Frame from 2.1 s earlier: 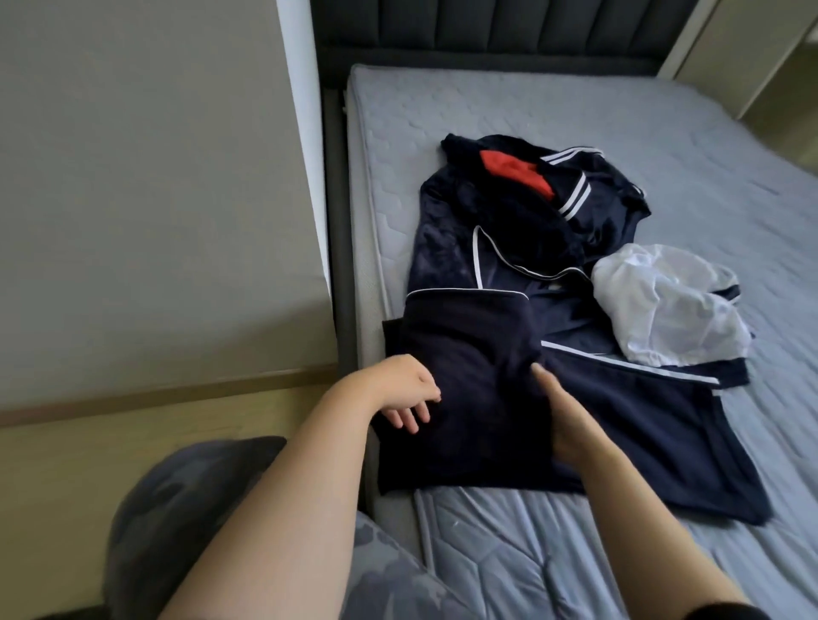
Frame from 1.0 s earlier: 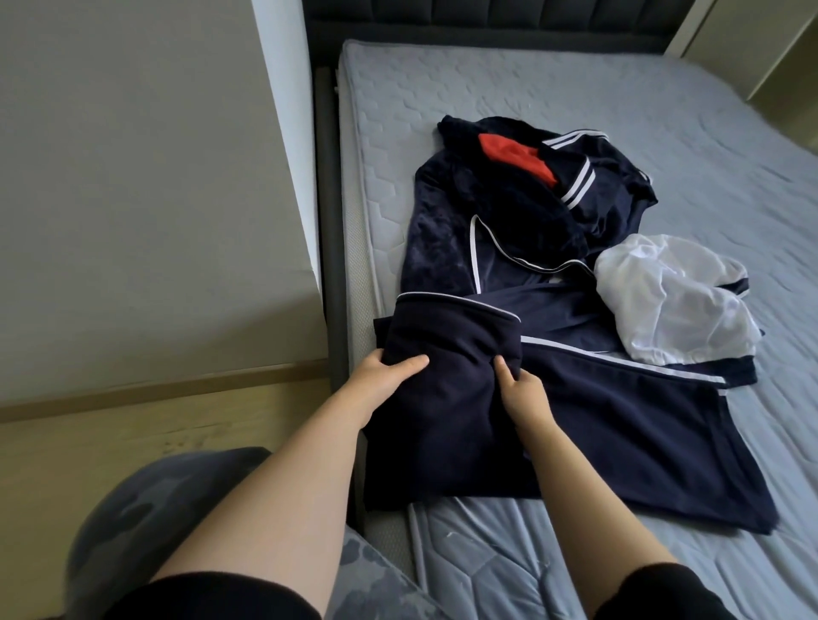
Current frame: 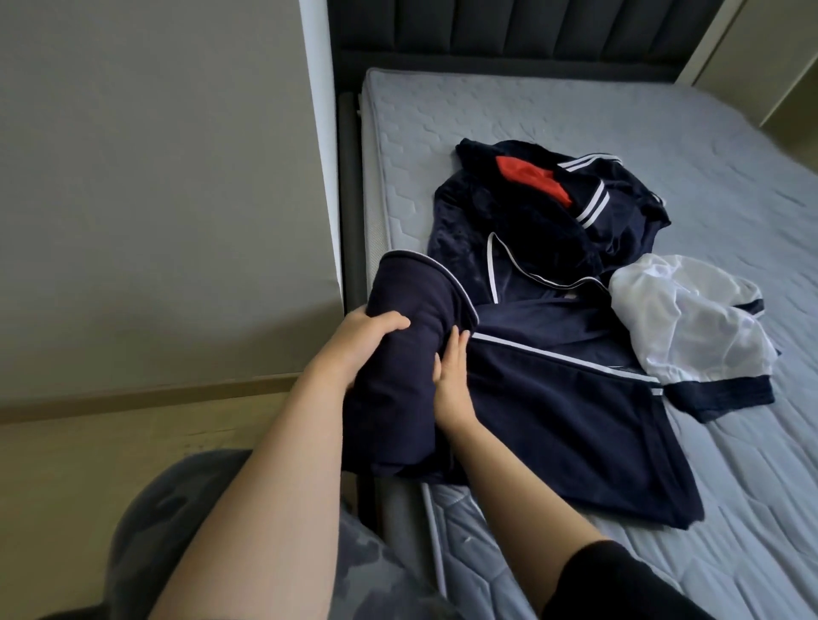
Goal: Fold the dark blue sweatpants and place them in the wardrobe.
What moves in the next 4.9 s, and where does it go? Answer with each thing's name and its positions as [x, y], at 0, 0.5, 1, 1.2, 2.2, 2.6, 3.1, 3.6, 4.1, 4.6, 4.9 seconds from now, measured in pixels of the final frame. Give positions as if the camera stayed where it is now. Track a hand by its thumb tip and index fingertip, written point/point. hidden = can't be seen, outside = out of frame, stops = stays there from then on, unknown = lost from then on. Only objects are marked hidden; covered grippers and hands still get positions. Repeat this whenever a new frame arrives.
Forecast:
dark blue sweatpants: [412, 384] [396, 391] [438, 407] [429, 398] [416, 392] [477, 398] [510, 425] [495, 407] [506, 391] [483, 405] [480, 408]
left hand: [407, 320]/[405, 316] [400, 309]/[395, 320] [411, 361]/[429, 349] [359, 352]/[360, 354] [399, 349]/[381, 337] [466, 351]/[465, 332] [480, 383]/[452, 358] [484, 398]/[467, 365] [469, 421]/[508, 381] [440, 371]/[419, 336] [445, 378]/[422, 363]
right hand: [431, 355]/[453, 328] [401, 374]/[388, 369] [455, 397]/[462, 383] [458, 389]/[456, 375] [440, 385]/[450, 378] [487, 384]/[478, 391] [535, 388]/[526, 390] [516, 360]/[516, 390] [574, 352]/[528, 357] [533, 397]/[552, 394] [545, 395]/[553, 399]

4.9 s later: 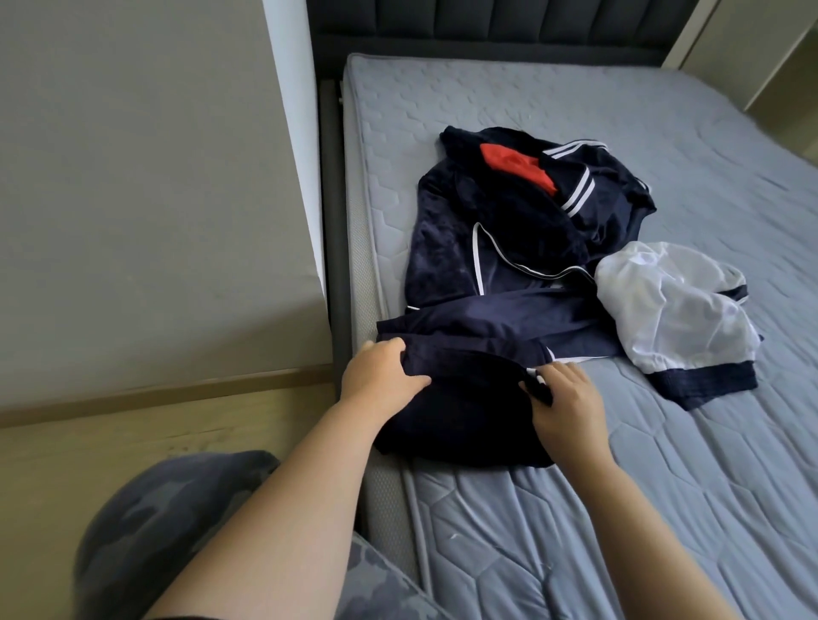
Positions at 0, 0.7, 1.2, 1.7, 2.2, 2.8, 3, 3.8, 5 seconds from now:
dark blue sweatpants: [465, 404] [463, 393] [464, 393] [497, 390] [492, 389] [482, 391] [479, 393] [484, 395] [124, 253]
left hand: [429, 374]/[405, 359] [404, 342]/[399, 349] [391, 339]/[382, 339] [485, 402]/[494, 358] [478, 399]/[484, 354] [469, 401]/[473, 355] stops
right hand: [530, 388]/[538, 392] [515, 338]/[518, 359] [523, 382]/[517, 388] [523, 358]/[527, 378] [545, 409]/[536, 410] [502, 364]/[523, 342] [498, 363]/[531, 360] [504, 365]/[514, 390] [136, 284]/[155, 251]

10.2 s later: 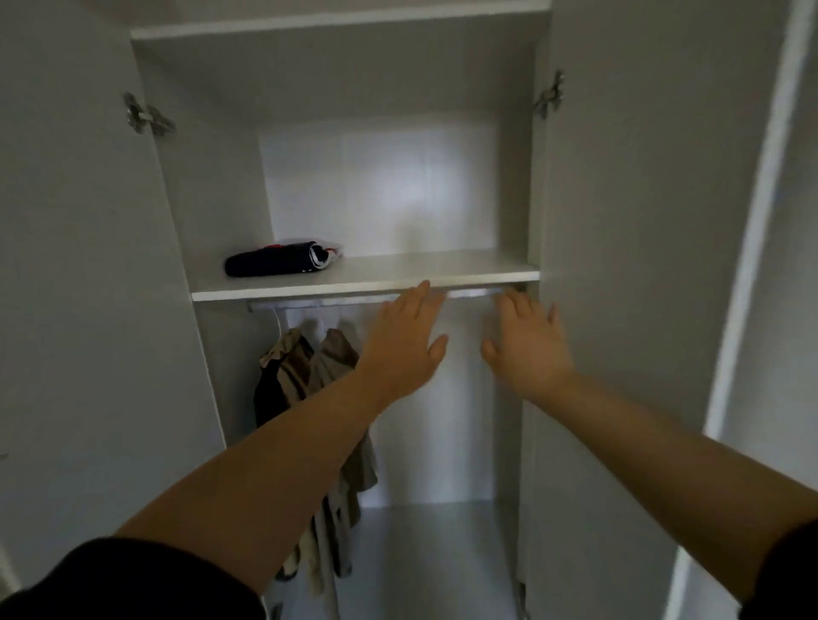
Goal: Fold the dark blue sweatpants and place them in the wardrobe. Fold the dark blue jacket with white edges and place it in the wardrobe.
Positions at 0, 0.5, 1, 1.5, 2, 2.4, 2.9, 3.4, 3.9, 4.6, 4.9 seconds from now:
left hand: [444, 333]/[438, 287] outside unknown
right hand: [483, 336]/[497, 294] outside unknown

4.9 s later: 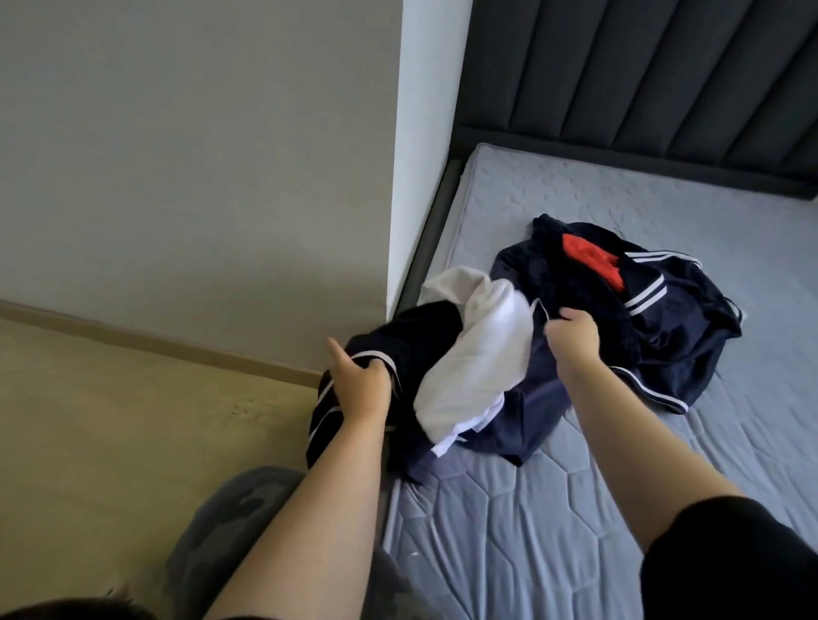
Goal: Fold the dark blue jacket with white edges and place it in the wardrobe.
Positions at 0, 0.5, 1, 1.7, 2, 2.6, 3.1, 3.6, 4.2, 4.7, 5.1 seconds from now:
white and navy zip jacket: [460, 364] [441, 357] [472, 362] [483, 364] [497, 362] [492, 357] [130, 259] outside outside outside outside
left hand: [366, 367]/[328, 341] [421, 382]/[428, 379] [413, 388]/[406, 375] [412, 346]/[422, 357] [393, 339]/[404, 347] [377, 299]/[376, 279] outside outside unknown
right hand: [546, 331]/[537, 316] [487, 381]/[476, 378] [537, 369]/[512, 377] [467, 363]/[450, 342] [430, 412]/[430, 362] [403, 285]/[395, 304] outside outside outside outside outside

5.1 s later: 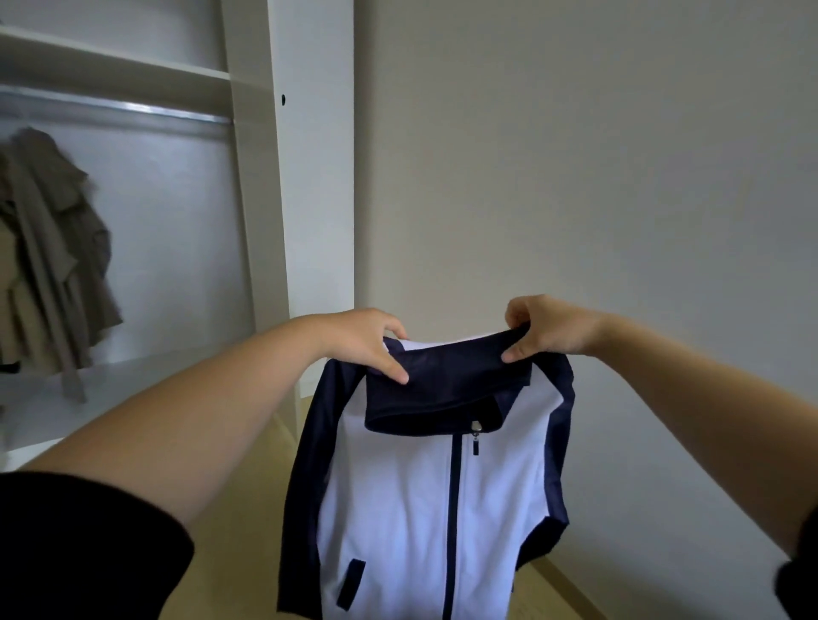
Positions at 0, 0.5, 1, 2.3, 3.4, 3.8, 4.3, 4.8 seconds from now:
white and navy zip jacket: [441, 505] [442, 507] [400, 500] [456, 527] [690, 529] outside outside outside
left hand: [409, 378]/[402, 356] [419, 288]/[425, 315] [440, 278]/[441, 309] [397, 413]/[383, 393] [592, 309]/[576, 319] outside outside outside
right hand: [502, 360]/[513, 338] [500, 338]/[495, 352] [477, 418]/[464, 417] [549, 375]/[541, 372] outside unknown

